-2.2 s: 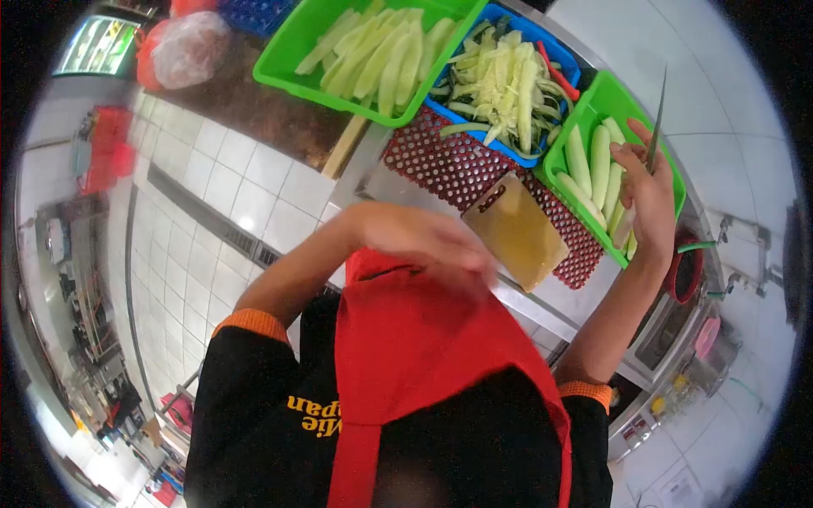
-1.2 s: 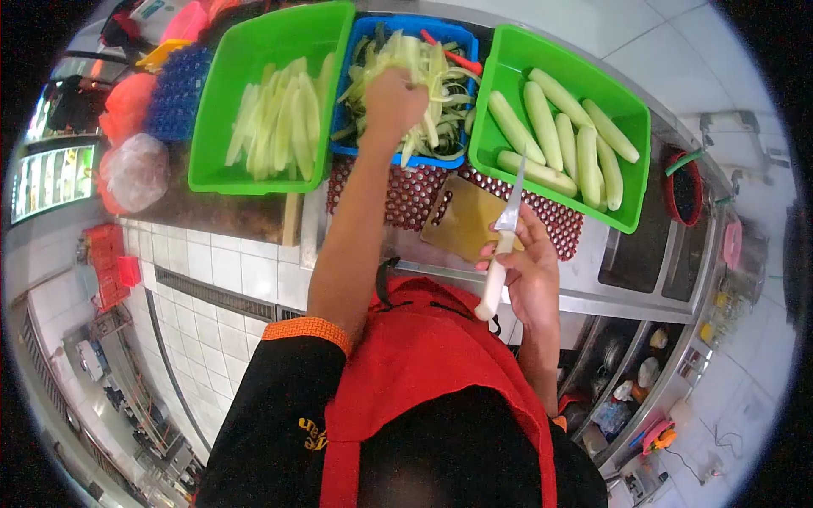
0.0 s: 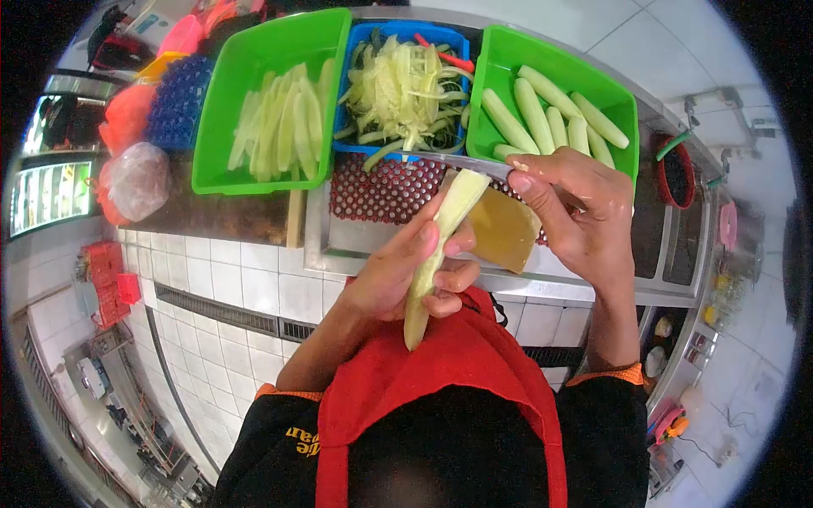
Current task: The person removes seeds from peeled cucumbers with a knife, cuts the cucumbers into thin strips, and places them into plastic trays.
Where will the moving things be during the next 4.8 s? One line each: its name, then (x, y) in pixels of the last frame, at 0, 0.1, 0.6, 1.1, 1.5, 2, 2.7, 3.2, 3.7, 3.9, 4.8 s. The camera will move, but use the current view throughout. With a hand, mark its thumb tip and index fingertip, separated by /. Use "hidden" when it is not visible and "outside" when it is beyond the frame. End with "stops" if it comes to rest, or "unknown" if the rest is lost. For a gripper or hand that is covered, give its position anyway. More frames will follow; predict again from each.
white-handled knife: (506, 170) (504, 175) (462, 218) (432, 250) (424, 313) (425, 277) (433, 125) (457, 63) (509, 87) (530, 152) (529, 220)
narrow peeled cucumber strip: (431, 254) (427, 257) (410, 270) (409, 266) (407, 270) (399, 232) (392, 64) (383, 54) (289, 57) hidden hidden
right hand: (521, 179)/(517, 164) (519, 184)/(519, 175) (474, 225)/(472, 211) (444, 259)/(440, 251) (436, 320)/(428, 311) (432, 279)/(431, 274) (429, 129)/(428, 125) (419, 23)/(417, 32) (480, 64)/(476, 57) (512, 142)/(511, 132) (515, 210)/(515, 198)

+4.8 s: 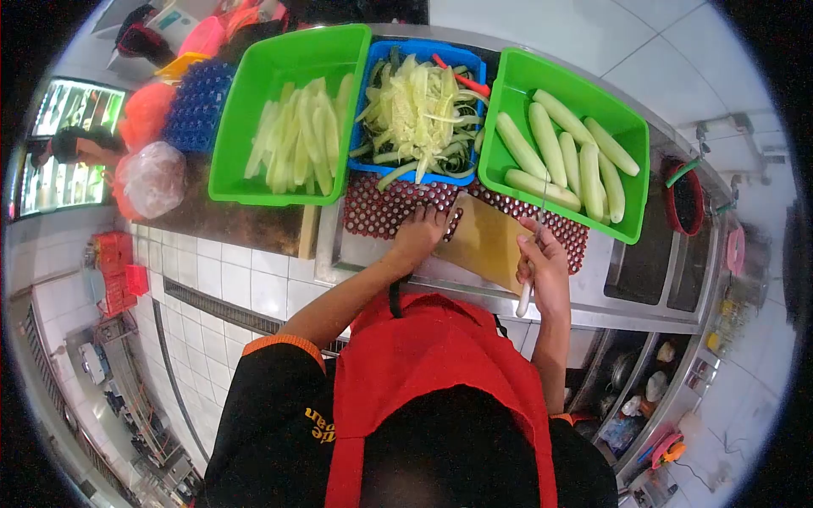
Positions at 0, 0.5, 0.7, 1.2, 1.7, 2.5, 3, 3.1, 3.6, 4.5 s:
white-handled knife: (535, 248) (545, 253) (545, 249) (543, 247) (559, 250) (566, 126) (550, 117) (575, 104) (597, 244) (515, 283)
large peeled cucumber: (547, 144) (547, 144) (547, 144) (547, 144) (547, 144) (548, 141) (539, 130) (555, 120) (526, 181) (503, 257)
left hand: (434, 227)/(435, 217) (406, 133)/(406, 124) (409, 188)/(402, 173) (428, 194)/(417, 196) (404, 148)/(415, 113) (410, 94)/(410, 84) (480, 152)/(478, 136) (512, 151)/(509, 122) (540, 190)/(544, 162) (494, 268)/(518, 255)
right hand: (521, 238)/(522, 225) (539, 240)/(538, 225) (535, 243)/(534, 229) (531, 240)/(532, 227) (552, 254)/(554, 235) (552, 130)/(565, 119) (538, 127)/(557, 113) (553, 111)/(576, 100) (596, 249)/(605, 221) (500, 301)/(504, 302)

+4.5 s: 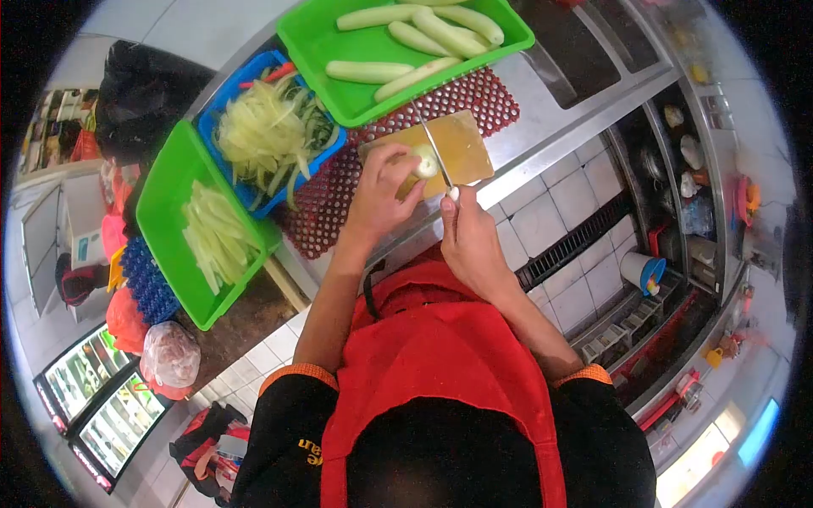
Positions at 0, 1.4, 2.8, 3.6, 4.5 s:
white-handled knife: (445, 175) (429, 202) (432, 190) (442, 192) (503, 232)
large peeled cucumber: (423, 164) (413, 164) (424, 162) (416, 162) (441, 136)
left hand: (419, 181)/(418, 151) (415, 186)/(412, 175) (429, 173)/(425, 154) (444, 165)/(437, 144) (448, 152)/(442, 124)
right hand: (445, 202)/(455, 199) (439, 222)/(446, 222) (438, 207)/(443, 205) (447, 211)/(449, 207) (500, 239)/(503, 247)

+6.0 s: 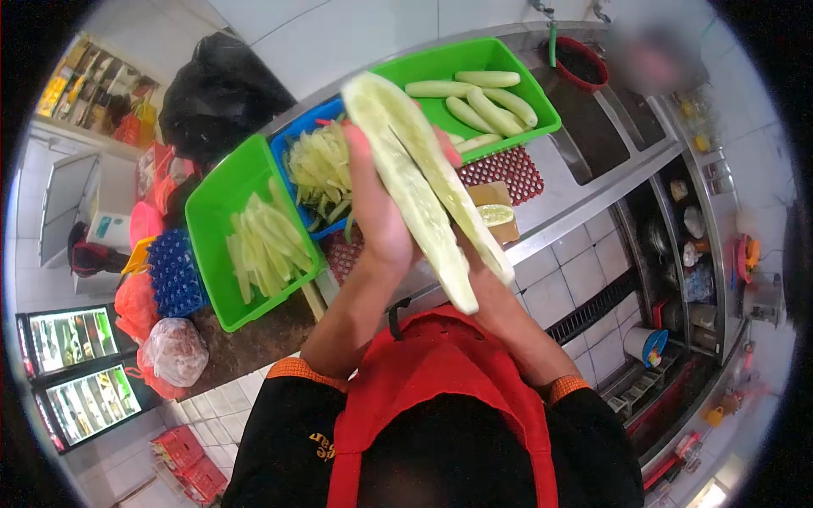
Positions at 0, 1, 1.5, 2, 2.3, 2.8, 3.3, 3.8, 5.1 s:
white-handled knife: hidden (389, 139) (481, 134) (515, 199) (521, 200) (447, 176) (392, 195) (384, 227) (372, 363)
large peeled cucumber: (417, 190) (396, 188) (443, 218) (429, 223) (412, 230) (391, 259) (368, 274) (367, 287) (347, 307)
peeled cucumber wedge: hidden hidden hidden (485, 224) (480, 220) (462, 227) stops
left hand: (336, 129)/(415, 105) (350, 170)/(373, 151) (464, 217)/(437, 180) (406, 192)/(435, 189) (383, 207)/(424, 201) (356, 246)/(391, 205) (333, 265)/(366, 220) (317, 276)/(369, 240) (312, 294)/(337, 266)
right hand: (440, 241)/(436, 221) (423, 169)/(423, 151) (473, 145)/(483, 141) (504, 199)/(501, 199) (515, 198)/(510, 197) (458, 175)/(465, 164) (400, 192)/(409, 182) (394, 226)/(403, 218) (380, 363)/(380, 352)

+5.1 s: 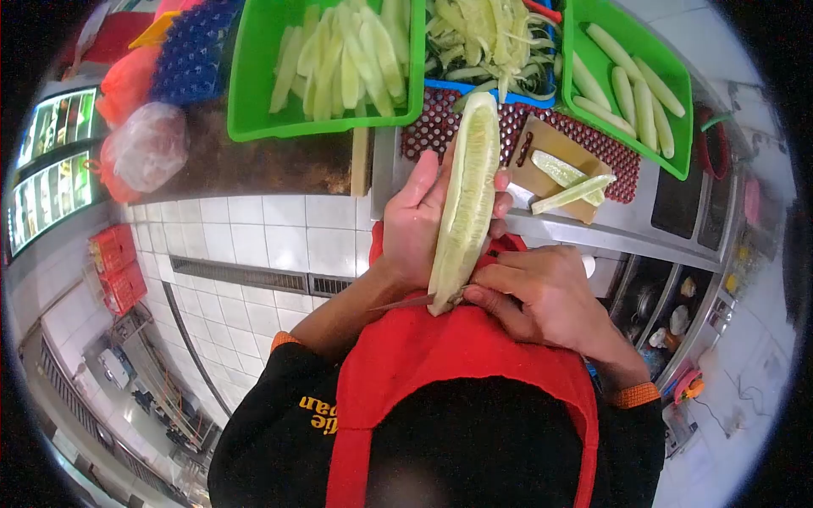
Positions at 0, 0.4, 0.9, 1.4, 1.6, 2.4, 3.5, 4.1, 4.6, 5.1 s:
white-handled knife: (467, 292) (465, 241) (403, 48) (536, 17) (529, 9) outside (524, 64) outside outside (525, 37)
large peeled cucumber: (467, 201) (433, 153) (346, 37) outside outside outside outside outside outside outside
left hand: (425, 155)/(489, 145) (401, 103)/(444, 102) (328, 10)/(338, 2) outside outside outside outside outside unknown
right hand: (478, 299)/(486, 286) (460, 247)/(463, 241) (373, 62)/(381, 52) (516, 7)/(533, 2) (517, 10)/(527, 2) (453, 25)/outside (518, 116)/(533, 70) outside (567, 21)/outside (540, 57)/(535, 30)

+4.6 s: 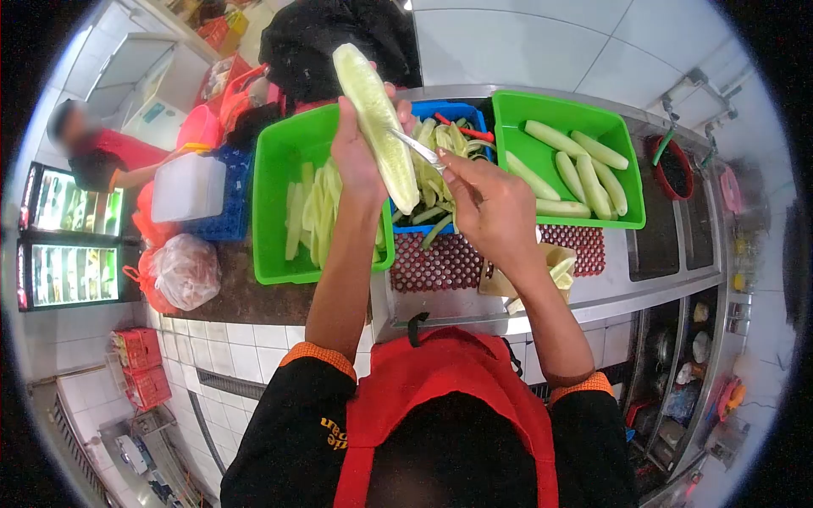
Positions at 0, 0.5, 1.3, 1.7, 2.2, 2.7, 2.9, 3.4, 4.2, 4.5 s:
white-handled knife: (440, 165) (433, 199) (466, 163) (462, 129) (477, 118) (486, 118) (467, 124) (464, 154) (593, 212) (655, 330)
large peeled cucumber: (379, 127) (363, 124) (416, 148) (433, 164) (428, 154) (422, 159) (425, 156) (409, 163) hidden hidden
left hand: (339, 98)/(373, 68) (321, 101)/(351, 77) (396, 120)/(423, 126) (416, 133)/(443, 136) (405, 121)/(439, 128) (393, 122)/(436, 136) (405, 122)/(437, 134) (405, 135)/(416, 135) (501, 268)/(502, 254) (541, 297)/(542, 274)
right hand: (454, 177)/(448, 156) (445, 211)/(439, 189) (446, 170)/(466, 143) (439, 131)/(464, 106) (447, 126)/(476, 104) (463, 113)/(489, 99) (459, 128)/(468, 121) (458, 164)/(455, 142) (581, 210)/(586, 197) (657, 340)/(655, 320)

